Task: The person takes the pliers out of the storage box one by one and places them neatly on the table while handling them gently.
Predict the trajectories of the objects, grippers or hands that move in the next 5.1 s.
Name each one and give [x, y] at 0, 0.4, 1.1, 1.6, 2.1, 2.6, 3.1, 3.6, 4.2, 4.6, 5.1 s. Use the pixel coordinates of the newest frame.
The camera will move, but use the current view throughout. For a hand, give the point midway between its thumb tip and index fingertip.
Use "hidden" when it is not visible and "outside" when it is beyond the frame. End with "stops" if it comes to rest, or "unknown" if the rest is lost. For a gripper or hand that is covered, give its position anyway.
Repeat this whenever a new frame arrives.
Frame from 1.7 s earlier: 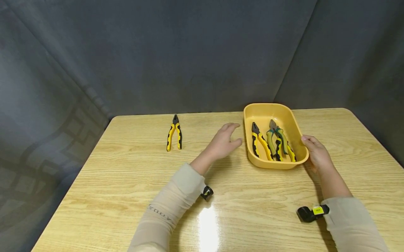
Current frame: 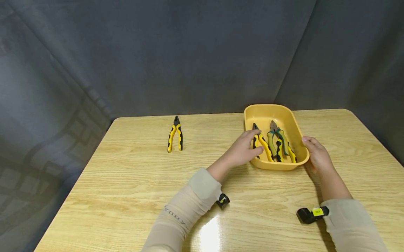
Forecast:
left hand: [266, 138] [271, 140] [278, 140] [280, 139] [285, 140] [290, 138] [291, 137] [294, 138] [296, 140] [296, 143] [296, 144]

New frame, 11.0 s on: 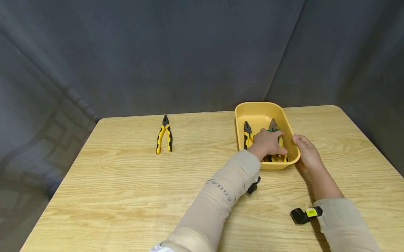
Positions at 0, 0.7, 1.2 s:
left hand: [292, 143] [292, 140] [287, 136]

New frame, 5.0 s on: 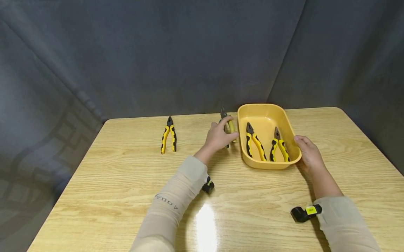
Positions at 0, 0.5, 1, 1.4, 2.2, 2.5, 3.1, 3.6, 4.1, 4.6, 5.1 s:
green and olive-handled pliers: [227, 125] [221, 128] [216, 129] [213, 131] stops
left hand: [238, 125] [232, 128] [228, 131] [224, 132] stops

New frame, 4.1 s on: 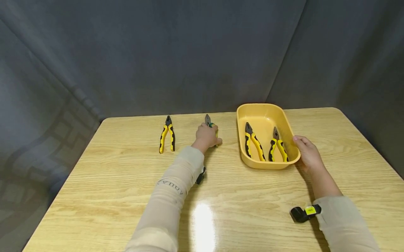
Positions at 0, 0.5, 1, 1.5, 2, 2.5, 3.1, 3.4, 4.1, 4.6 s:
left hand: [222, 133] [222, 133] [222, 133] [220, 132] [221, 132] [228, 129] [239, 130] [243, 132] [252, 136] [257, 137]

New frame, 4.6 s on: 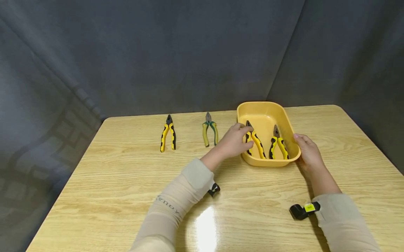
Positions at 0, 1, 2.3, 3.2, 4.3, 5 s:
left hand: [258, 135] [267, 138] [274, 140] [272, 142] stops

